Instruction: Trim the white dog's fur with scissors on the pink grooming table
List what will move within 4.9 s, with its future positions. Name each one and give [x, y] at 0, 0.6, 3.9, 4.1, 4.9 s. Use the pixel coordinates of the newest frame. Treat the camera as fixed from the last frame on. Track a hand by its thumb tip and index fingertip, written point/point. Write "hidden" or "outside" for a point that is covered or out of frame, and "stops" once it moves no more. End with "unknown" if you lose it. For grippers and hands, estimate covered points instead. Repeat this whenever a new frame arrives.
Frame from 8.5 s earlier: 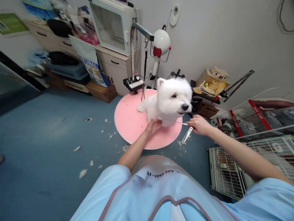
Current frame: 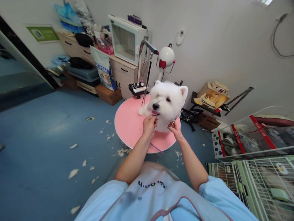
silver grooming scissors: [174, 121] [174, 122] [176, 114] [174, 115] [174, 115]
right hand: [168, 128]/[170, 124] [167, 128]/[169, 124] [172, 123]/[172, 118] stops

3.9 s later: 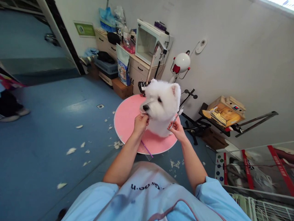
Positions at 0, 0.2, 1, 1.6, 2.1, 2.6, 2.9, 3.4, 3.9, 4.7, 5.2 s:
silver grooming scissors: [175, 119] [172, 119] [172, 120] [172, 118] [174, 118] [177, 115] [177, 115] [175, 114] [173, 115] [169, 119] [164, 121]
fluffy white dog: [162, 108] [161, 107] [160, 107] [161, 106] [160, 106] [161, 106] [161, 106] [160, 105] [160, 105] [158, 104] [157, 103]
right hand: [167, 127]/[170, 122] [166, 128]/[169, 123] [165, 128]/[168, 123] [167, 127]/[169, 122] [170, 126]/[170, 121] [173, 123]/[172, 119] [174, 122]/[173, 118] [171, 124]/[171, 119] [169, 122]/[170, 117] [161, 125]/[165, 121] [156, 127]/[160, 123]

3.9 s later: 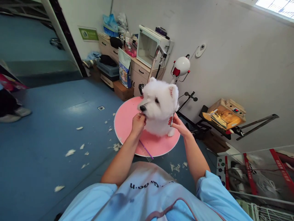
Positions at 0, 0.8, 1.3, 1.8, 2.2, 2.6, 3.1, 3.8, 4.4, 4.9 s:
silver grooming scissors: [173, 117] [169, 122] [164, 123] [159, 127] [159, 127] [162, 128] [161, 128] [162, 125] [167, 121] [171, 118]
fluffy white dog: [160, 107] [158, 107] [157, 106] [156, 106] [155, 105] [156, 106] [155, 106] stops
left hand: [145, 117]/[144, 118] [144, 117]/[143, 118] [143, 116]/[142, 117] [143, 116]/[141, 118] [141, 117]/[139, 118] [142, 116]/[140, 117] [140, 116]/[139, 117] [139, 117]/[137, 117] [138, 115]/[136, 117] [136, 114]/[135, 116]
right hand: [169, 125]/[169, 119] [161, 128]/[164, 123] [156, 129]/[160, 126] [151, 132]/[156, 129] [152, 132]/[157, 129] [153, 132]/[158, 128] [154, 131]/[158, 128] [154, 131]/[159, 127] [161, 128]/[163, 123] [168, 128]/[167, 122]

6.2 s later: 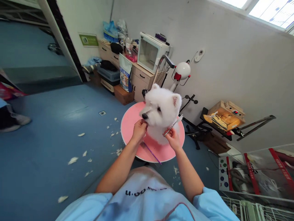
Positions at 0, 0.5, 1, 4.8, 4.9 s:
silver grooming scissors: [170, 128] [163, 130] [155, 143] hidden hidden
left hand: [147, 123]/[146, 123] [146, 122]/[145, 124] [141, 121]/[141, 121] unknown
right hand: [164, 133]/[167, 130] [155, 136]/[160, 133] [147, 151]/[151, 147] unknown

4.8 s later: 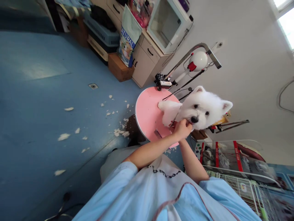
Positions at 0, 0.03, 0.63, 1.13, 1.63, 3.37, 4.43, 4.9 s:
silver grooming scissors: hidden hidden hidden hidden [166, 139] [161, 129] [151, 147] [153, 149]
purple grooming comb: [158, 134] [158, 134] [158, 134] [158, 136] [162, 136] hidden [153, 138] [154, 141]
fluffy white dog: hidden hidden hidden [189, 107] [186, 107] [174, 102] [168, 96] [166, 96]

